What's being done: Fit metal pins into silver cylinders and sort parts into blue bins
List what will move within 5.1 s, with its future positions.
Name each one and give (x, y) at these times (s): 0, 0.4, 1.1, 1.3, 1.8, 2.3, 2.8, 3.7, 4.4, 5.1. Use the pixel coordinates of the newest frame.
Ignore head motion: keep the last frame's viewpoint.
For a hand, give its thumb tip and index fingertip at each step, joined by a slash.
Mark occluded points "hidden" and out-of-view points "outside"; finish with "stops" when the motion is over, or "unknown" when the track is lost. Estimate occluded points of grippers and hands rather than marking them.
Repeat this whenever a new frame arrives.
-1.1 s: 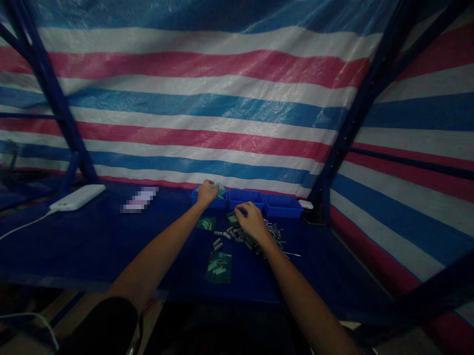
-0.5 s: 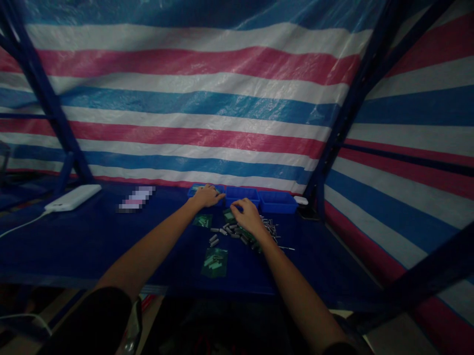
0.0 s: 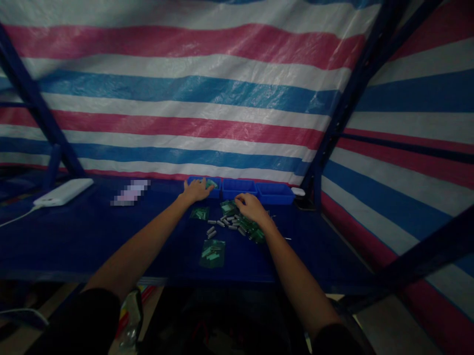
small green parts bag: (228, 207) (228, 207) (222, 209) (226, 198) (237, 189) (227, 194) (224, 195) (191, 172) (203, 183) hidden
small green parts bag: (199, 213) (199, 213) (199, 213) (199, 213) (199, 213) (199, 213) (199, 213) (199, 213) (199, 213) (214, 196)
left hand: (214, 185)/(206, 180) (229, 210)/(224, 204) (220, 205)/(222, 202) (220, 199)/(224, 198) (227, 199)/(228, 202) (225, 196)/(225, 196) (215, 188)/(225, 203) (192, 168)/(190, 169) (200, 185)/(202, 184) (217, 195)/(217, 195)
right hand: (236, 201)/(234, 202) (232, 213)/(232, 209) (227, 209)/(226, 207) (234, 189)/(229, 205) (237, 194)/(239, 192) (231, 195)/(231, 199) (231, 199)/(228, 198) (228, 203)/(227, 198) (200, 216)/(204, 204) (218, 202)/(220, 189)

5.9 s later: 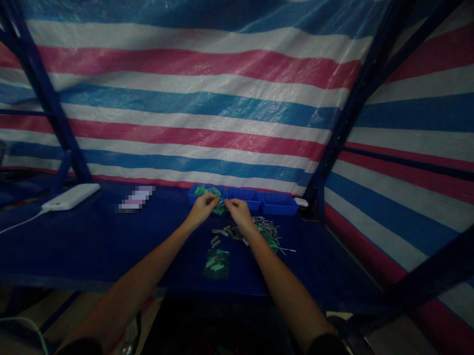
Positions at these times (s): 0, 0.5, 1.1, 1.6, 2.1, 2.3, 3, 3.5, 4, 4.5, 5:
small green parts bag: (219, 206) (225, 208) (222, 199) (229, 198) (212, 193) (201, 183) (202, 189) hidden hidden hidden hidden
small green parts bag: (217, 263) (217, 263) (217, 263) (217, 263) (217, 263) (217, 263) (217, 263) (217, 263) (226, 234) (225, 215) (227, 205)
left hand: (220, 200)/(218, 202) (223, 207)/(222, 204) (222, 205)/(220, 196) (224, 205)/(226, 207) (209, 188)/(207, 190) (199, 177)/(197, 173) (230, 196)/(227, 191) (226, 278)/(240, 253) (235, 226)/(235, 222) (230, 206)/(227, 206) (219, 191)/(228, 211)
right hand: (225, 199)/(225, 208) (231, 200)/(229, 206) (225, 205)/(223, 206) (230, 198)/(227, 204) (238, 199)/(236, 190) (251, 197)/(248, 196) (244, 198)/(241, 199) (244, 199)/(241, 200) (236, 205)/(233, 207) (232, 208)/(232, 212) (236, 202)/(238, 210)

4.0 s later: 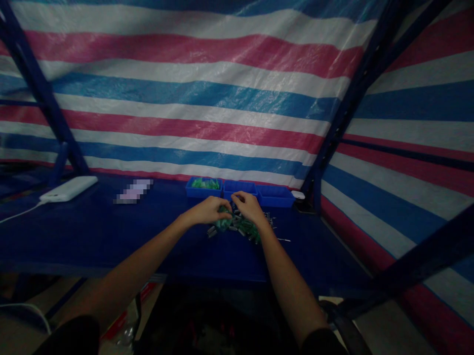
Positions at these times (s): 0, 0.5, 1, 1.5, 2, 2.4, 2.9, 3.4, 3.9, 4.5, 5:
small green parts bag: (221, 223) (221, 205) (223, 195) (224, 193) (232, 192) (216, 188) (199, 182) (201, 184) hidden hidden hidden
small green parts bag: (245, 226) (245, 226) (245, 226) (245, 226) (245, 226) (245, 226) (245, 226) (245, 226) (236, 205) (235, 194) (237, 194)
left hand: (231, 216)/(231, 212) (226, 196)/(223, 197) (215, 182)/(225, 202) (221, 194)/(219, 195) (223, 192)/(226, 196) (216, 186)/(216, 189) (195, 181)/(193, 178) (225, 193)/(223, 190) (236, 207)/(235, 201) (227, 198)/(234, 193) (231, 194)/(230, 192)
right hand: (232, 196)/(230, 198) (228, 199)/(228, 203) (231, 193)/(234, 201) (224, 198)/(226, 203) (232, 193)/(230, 200) (231, 202)/(225, 189) (221, 205)/(220, 197) (237, 197)/(237, 194) (239, 194)/(238, 195) (241, 191)/(243, 189) (239, 191)/(241, 190)

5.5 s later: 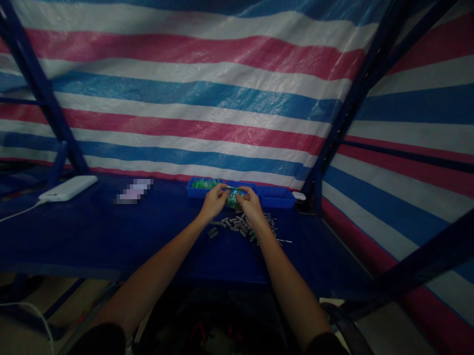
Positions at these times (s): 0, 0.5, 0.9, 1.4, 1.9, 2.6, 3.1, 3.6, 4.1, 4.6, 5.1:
small green parts bag: (234, 199) (233, 198) (232, 195) (231, 196) (232, 200) (235, 194) (231, 194) (235, 193) (214, 191) (199, 181) (211, 185)
left hand: (229, 192)/(229, 191) (233, 193)/(231, 194) (230, 193)/(228, 191) (219, 182)/(228, 194) (232, 191)/(230, 197) (231, 187)/(231, 188) (227, 188)/(228, 188) (230, 188)/(231, 189) (214, 186)/(216, 183) (192, 179)/(195, 172) (204, 188)/(205, 176)
right hand: (234, 193)/(237, 189) (237, 195)/(238, 192) (236, 193)/(238, 193) (238, 194)/(235, 192) (236, 196)/(235, 193) (240, 190)/(238, 192) (236, 191)/(234, 193) (244, 187)/(241, 192) (227, 197)/(226, 194) (227, 197)/(226, 197) (231, 196)/(228, 199)

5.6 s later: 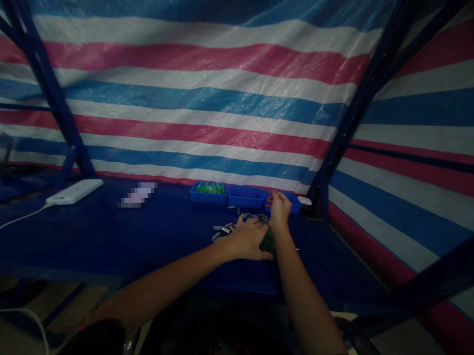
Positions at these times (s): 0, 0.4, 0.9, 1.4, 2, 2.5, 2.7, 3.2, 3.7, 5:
small green parts bag: (268, 243) (256, 209) (235, 203) (239, 204) (239, 202) (239, 202) (237, 203) (240, 202) (240, 204) (233, 200)
left hand: (273, 258)/(273, 229) (259, 214)/(261, 211) (238, 203)/(238, 205) (237, 207)/(239, 205) (233, 202)/(233, 202) (234, 206)/(232, 204) (231, 208)/(231, 204) (239, 208)/(235, 206) (237, 211)/(236, 207) (230, 196)/(234, 205)
right hand: (273, 189)/(269, 192) (275, 187)/(271, 191) (239, 198)/(238, 203) (247, 196)/(247, 204) (248, 196)/(245, 202) (246, 196)/(243, 202) (245, 196)/(242, 201) (248, 196)/(246, 199) (247, 196)/(245, 203) (240, 198)/(236, 200)

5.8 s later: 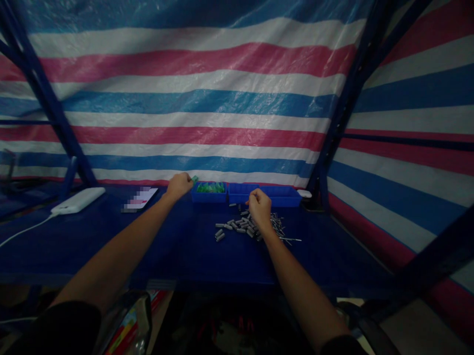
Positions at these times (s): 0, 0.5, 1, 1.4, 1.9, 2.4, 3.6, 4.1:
small green parts bag: (194, 180) (199, 187) (213, 187) hidden hidden hidden hidden hidden
silver cylinder: hidden hidden hidden hidden hidden hidden (229, 223) (228, 207)
left hand: (192, 182)/(191, 183) (196, 189)/(193, 190) (210, 192)/(206, 189) (231, 245)/(231, 215) (248, 229)/(247, 207) (247, 234)/(247, 212) (224, 224)/(224, 225) (227, 203)/(229, 213)
right hand: (253, 197)/(250, 200) (250, 199)/(245, 198) (252, 196)/(249, 198) (275, 254)/(271, 218) (250, 230)/(246, 210) (249, 234)/(245, 216) (238, 211)/(236, 206) (233, 211)/(231, 206)

